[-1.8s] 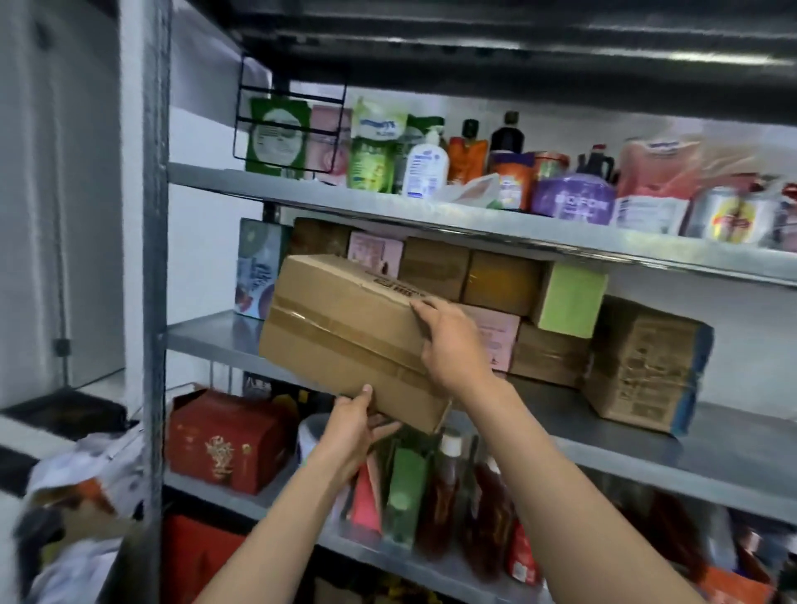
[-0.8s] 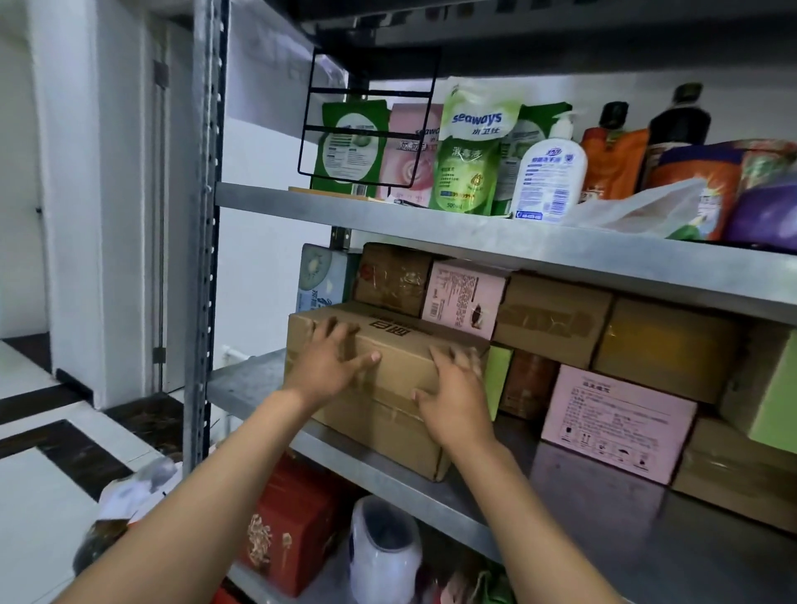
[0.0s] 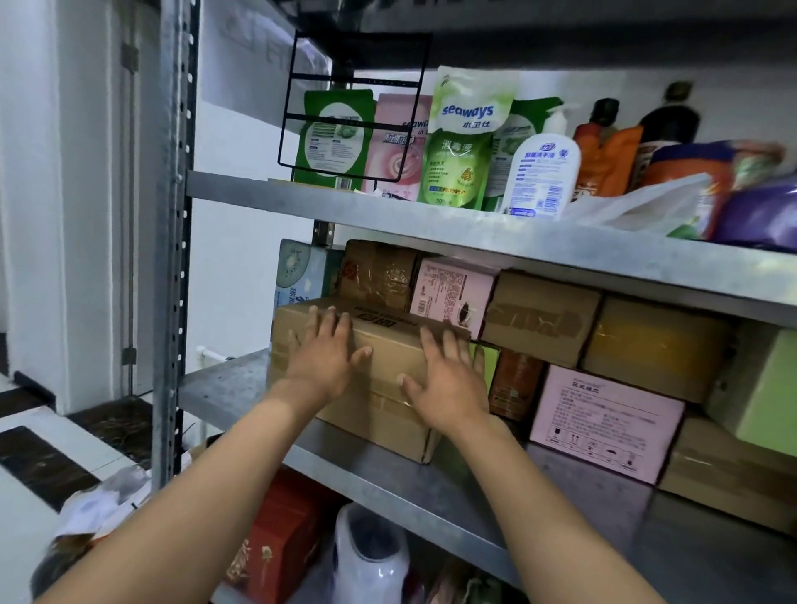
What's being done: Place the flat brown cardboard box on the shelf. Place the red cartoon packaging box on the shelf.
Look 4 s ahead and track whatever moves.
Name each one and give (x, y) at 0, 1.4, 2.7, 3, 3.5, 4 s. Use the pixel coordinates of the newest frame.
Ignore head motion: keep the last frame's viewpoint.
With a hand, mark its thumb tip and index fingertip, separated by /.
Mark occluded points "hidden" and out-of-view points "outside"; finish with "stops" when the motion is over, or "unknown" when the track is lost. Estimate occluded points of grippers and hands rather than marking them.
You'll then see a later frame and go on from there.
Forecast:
left hand: (369, 341)/(347, 309) outside outside outside outside outside
right hand: (404, 369)/(426, 321) outside unknown

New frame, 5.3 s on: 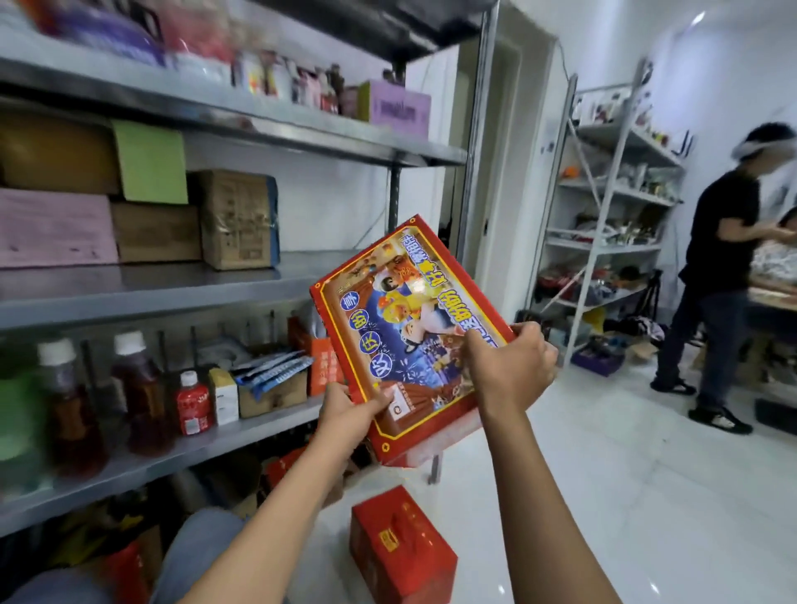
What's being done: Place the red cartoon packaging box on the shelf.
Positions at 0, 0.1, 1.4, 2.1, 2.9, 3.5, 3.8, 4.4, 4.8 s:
red cartoon packaging box: (413, 339) (397, 325) outside outside outside outside outside outside outside
left hand: (392, 396)/(365, 390) (379, 380)/(357, 378) (38, 275)/(19, 282) outside outside outside outside outside outside
right hand: (474, 328)/(508, 333) (461, 301)/(496, 307) outside/(21, 108) outside outside/(16, 117) (49, 141)/(66, 126) (53, 145)/(64, 126) outside outside

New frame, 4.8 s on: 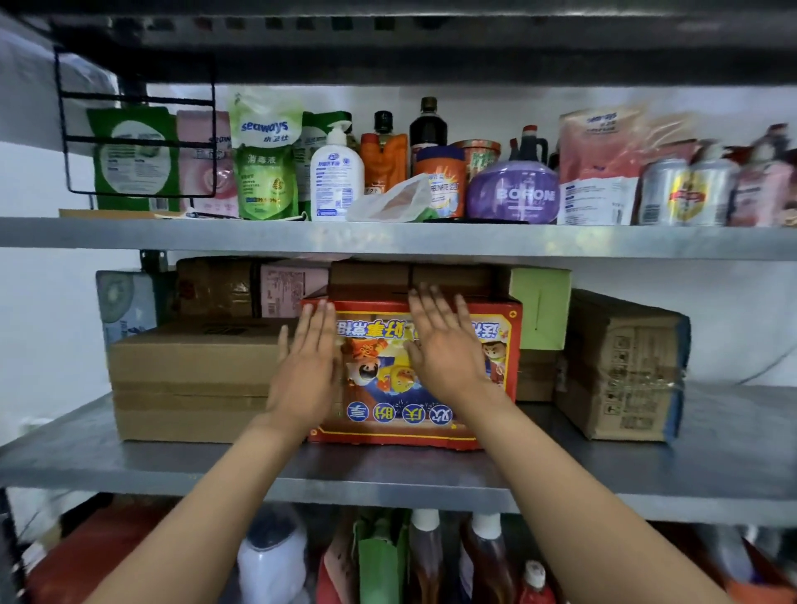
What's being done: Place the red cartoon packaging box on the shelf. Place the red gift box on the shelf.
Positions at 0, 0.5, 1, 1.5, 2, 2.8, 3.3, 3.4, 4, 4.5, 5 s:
red cartoon packaging box: (411, 371) (438, 374) stops
left hand: (335, 353)/(323, 301) (569, 422)/(573, 349) outside outside outside outside outside outside outside outside outside
right hand: (404, 334)/(415, 286) (623, 440)/(636, 377) outside outside outside outside outside outside outside unknown

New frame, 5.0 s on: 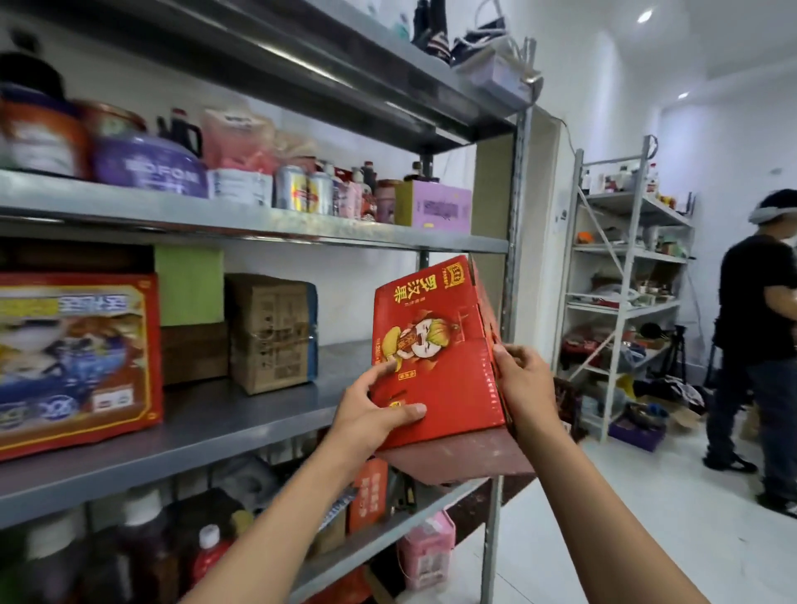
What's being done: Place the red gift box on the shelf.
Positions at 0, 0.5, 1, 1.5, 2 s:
red gift box with handle: (442, 361) (387, 350) (374, 330) (357, 325) (338, 319)
left hand: (428, 409)/(402, 361) (387, 342)/(376, 309) (386, 311)/(365, 301) (362, 299)/(351, 294) (327, 295)/(325, 291)
right hand: (495, 345)/(490, 350) (439, 291)/(421, 311) (406, 300)/(409, 300) (371, 312)/(383, 296) (340, 306)/(354, 287)

